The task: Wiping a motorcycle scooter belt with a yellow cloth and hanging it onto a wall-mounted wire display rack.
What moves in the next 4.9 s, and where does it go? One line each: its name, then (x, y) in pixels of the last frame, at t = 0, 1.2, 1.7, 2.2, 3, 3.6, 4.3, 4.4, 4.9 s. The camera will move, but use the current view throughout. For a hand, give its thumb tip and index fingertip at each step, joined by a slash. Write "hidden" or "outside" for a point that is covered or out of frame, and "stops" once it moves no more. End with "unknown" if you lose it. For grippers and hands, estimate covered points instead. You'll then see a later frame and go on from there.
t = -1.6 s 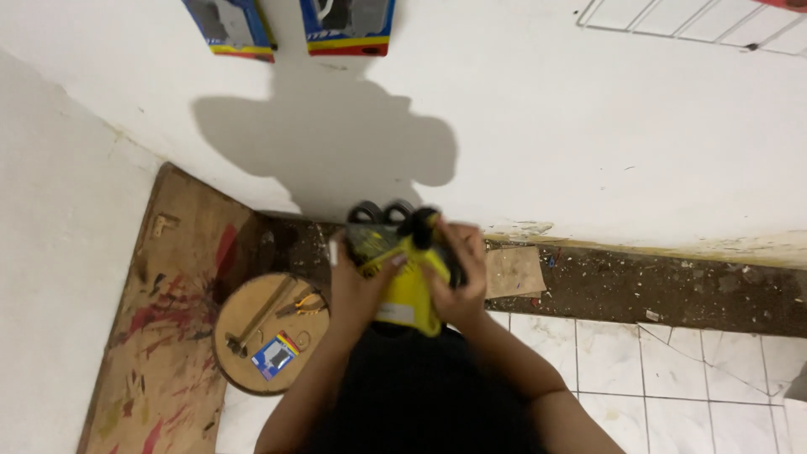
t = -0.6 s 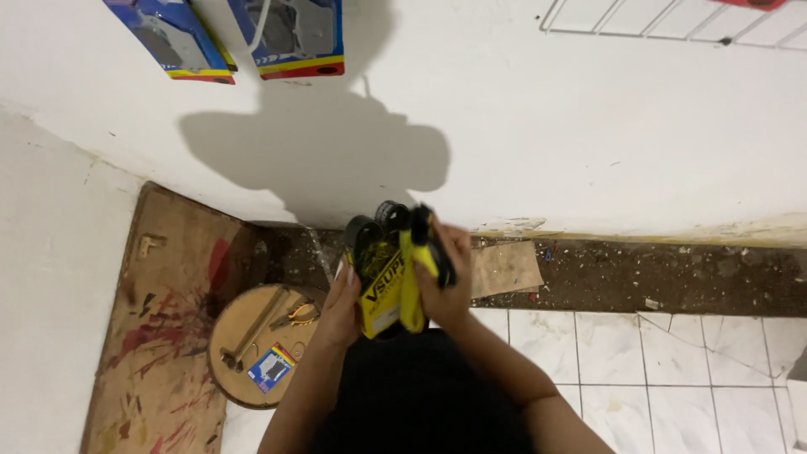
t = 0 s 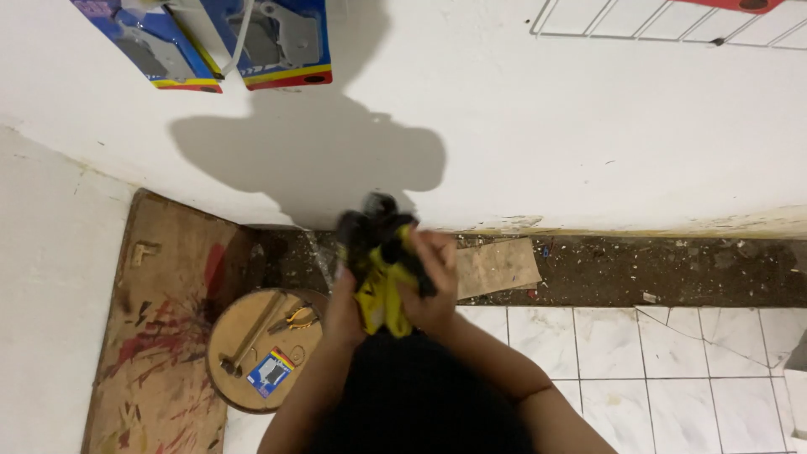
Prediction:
scooter belt in yellow and black sleeve: (376, 267) (365, 249) (363, 245) (373, 251) (384, 273) (387, 275) (359, 249) (353, 244) (341, 244)
yellow cloth with black trim: (400, 267) (387, 306) (382, 295) (389, 291) (400, 267) (406, 255) (395, 289) (374, 326) (394, 304)
left hand: (338, 265)/(369, 256) (331, 243)/(348, 237) (326, 244)/(357, 242) (345, 244)/(358, 244) (379, 272)/(387, 265) (356, 264)/(393, 267) (322, 256)/(350, 236) (347, 264)/(318, 237) (298, 255)/(295, 242)
right hand: (398, 268)/(414, 229) (381, 304)/(389, 260) (380, 302)/(386, 256) (382, 288)/(392, 244) (394, 262)/(401, 224) (406, 246)/(414, 212) (392, 292)/(393, 253) (383, 325)/(375, 287) (386, 305)/(388, 270)

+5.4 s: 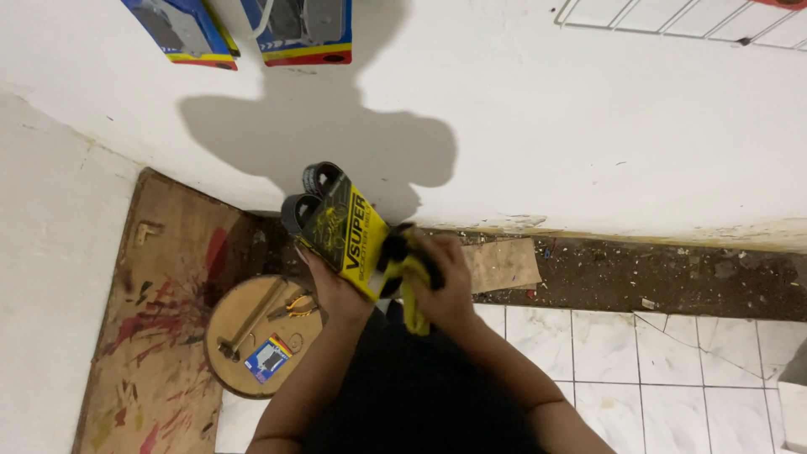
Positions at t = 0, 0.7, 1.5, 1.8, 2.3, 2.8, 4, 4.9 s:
scooter belt in yellow and black sleeve: (347, 235) (348, 232) (365, 232) (372, 255) (372, 244) (380, 232) (381, 244) (362, 223)
yellow cloth with black trim: (412, 272) (384, 309) (373, 298) (411, 246) (362, 313) (385, 284) (412, 216) (368, 218)
left hand: (292, 249)/(332, 220) (303, 250)/(315, 227) (323, 267)/(333, 242) (329, 256)/(366, 236) (327, 249)/(371, 241) (333, 254)/(363, 242) (346, 237)/(374, 235) (338, 214)/(365, 214)
right hand: (406, 274)/(408, 237) (381, 313)/(381, 282) (373, 303)/(389, 280) (402, 244)/(424, 236) (373, 335)/(371, 293) (388, 289)/(400, 263) (402, 217)/(419, 213) (363, 215)/(387, 205)

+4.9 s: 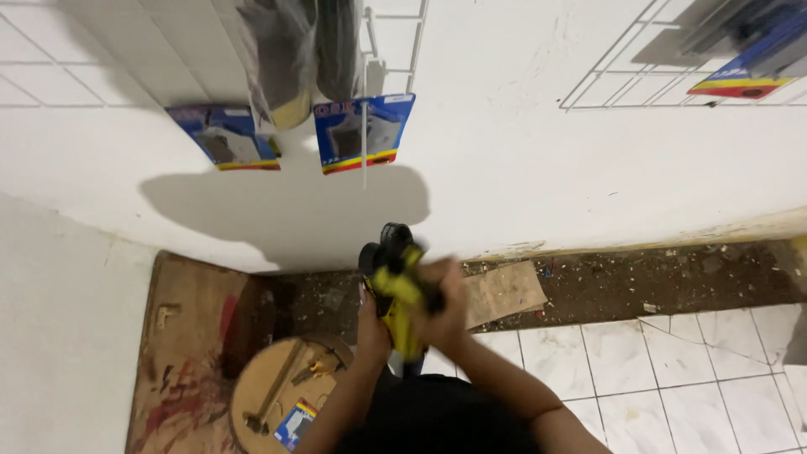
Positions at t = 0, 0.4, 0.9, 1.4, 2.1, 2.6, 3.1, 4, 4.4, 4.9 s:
scooter belt in yellow and black sleeve: (387, 288) (382, 276) (380, 271) (392, 270) (381, 307) (381, 306) (394, 294) (395, 303) (380, 291) (355, 281)
yellow cloth with black trim: (405, 290) (389, 303) (377, 329) (404, 318) (410, 302) (421, 327) (444, 303) (443, 269) (432, 294) (414, 308)
left hand: (366, 283)/(388, 277) (353, 290)/(377, 279) (353, 286)/(362, 275) (360, 287)/(392, 281) (350, 289)/(370, 274) (359, 293)/(355, 258) (381, 291)/(361, 269) (381, 293)/(356, 269) (351, 293)/(334, 270) (307, 292)/(353, 278)
right hand: (400, 288)/(420, 275) (388, 297)/(404, 283) (379, 325)/(389, 306) (406, 311)/(416, 295) (414, 297)/(427, 282) (404, 317)/(418, 303) (433, 296)/(452, 285) (435, 264)/(451, 254) (425, 288)/(447, 277) (409, 300)/(422, 289)

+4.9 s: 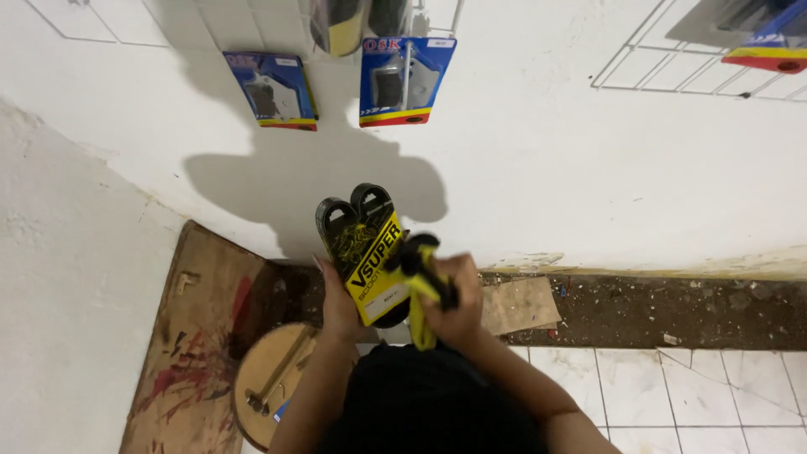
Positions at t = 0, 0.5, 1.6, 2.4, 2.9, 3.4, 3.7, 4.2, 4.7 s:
scooter belt in yellow and black sleeve: (368, 257) (365, 251) (361, 247) (397, 286) (389, 274) (392, 284) (386, 266) (405, 302) (401, 300)
yellow cloth with black trim: (422, 285) (399, 304) (394, 307) (410, 269) (403, 272) (403, 282) (392, 300) (431, 261) (427, 264)
left hand: (322, 258)/(366, 257) (330, 262)/(354, 256) (325, 252)/(341, 254) (390, 276)/(391, 272) (383, 279)/(404, 276) (386, 280)/(399, 289) (361, 283)/(373, 279) (388, 309)/(393, 291) (382, 317)/(380, 301)
right hand: (419, 277)/(432, 267) (396, 296)/(409, 277) (393, 306)/(402, 285) (408, 275)/(434, 259) (393, 288)/(401, 259) (402, 286)/(416, 263) (387, 312)/(396, 284) (426, 262)/(432, 247) (425, 263)/(437, 255)

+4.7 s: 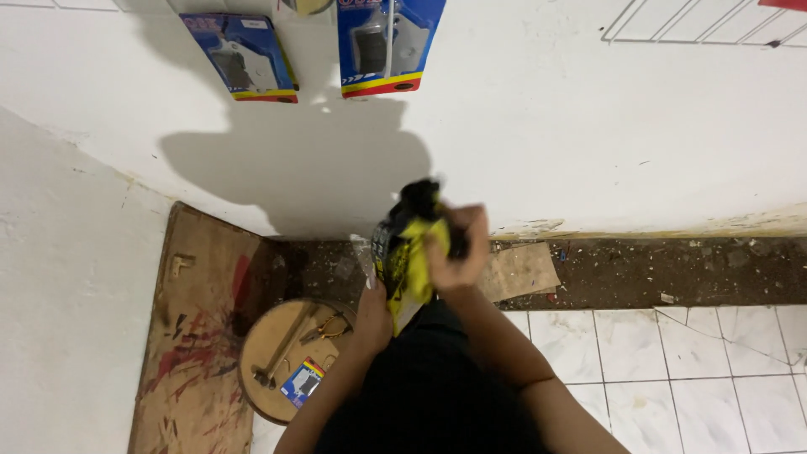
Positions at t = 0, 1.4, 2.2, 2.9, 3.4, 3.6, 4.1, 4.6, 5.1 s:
scooter belt in yellow and black sleeve: (398, 271) (346, 240) (344, 251) (324, 248) (330, 247) (334, 247) (337, 250) (334, 245) (365, 249)
yellow cloth with black trim: (425, 240) (400, 308) (423, 279) (391, 328) (403, 313) (421, 273) (427, 280) (400, 321) (471, 248)
left hand: (379, 290)/(377, 273) (285, 252)/(341, 211) (294, 266)/(327, 218) (300, 276)/(294, 249) (288, 267)/(324, 220) (275, 264)/(318, 234) (282, 278)/(317, 222) (301, 264)/(323, 221) (328, 253)/(358, 228)
right hand: (424, 239)/(436, 229) (405, 309)/(408, 288) (421, 278)/(431, 263) (398, 339)/(397, 302) (409, 322)/(408, 295) (418, 271)/(430, 260) (423, 289)/(434, 267) (406, 319)/(407, 294) (470, 236)/(484, 234)

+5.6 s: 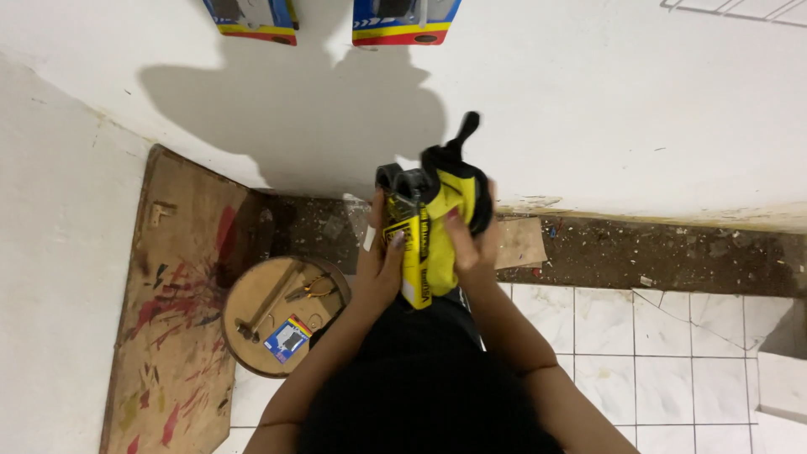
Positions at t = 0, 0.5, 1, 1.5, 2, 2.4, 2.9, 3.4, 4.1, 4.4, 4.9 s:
scooter belt in yellow and black sleeve: (406, 236) (403, 238) (391, 238) (394, 238) (406, 246) (400, 238) (397, 259) (396, 255) (403, 255) (395, 240) (395, 236)
yellow cloth with black trim: (453, 211) (460, 221) (435, 235) (443, 218) (446, 213) (415, 264) (438, 235) (440, 241) (480, 192) (492, 206) (492, 195)
left hand: (397, 234)/(379, 192) (418, 238)/(372, 190) (401, 244)/(365, 189) (402, 234)/(367, 184) (413, 236)/(385, 187) (372, 224)/(383, 194) (398, 244)/(398, 205) (389, 232)/(400, 196) (399, 240)/(405, 202) (387, 225)/(370, 217) (349, 214)/(408, 198)
right hand: (445, 202)/(455, 166) (448, 226)/(487, 182) (434, 234)/(452, 193) (432, 227)/(445, 191) (440, 227)/(453, 180) (409, 293)/(403, 243) (422, 259)/(423, 217) (427, 260)/(427, 219) (470, 193)/(479, 167) (488, 181)/(488, 159) (505, 191)/(501, 163)

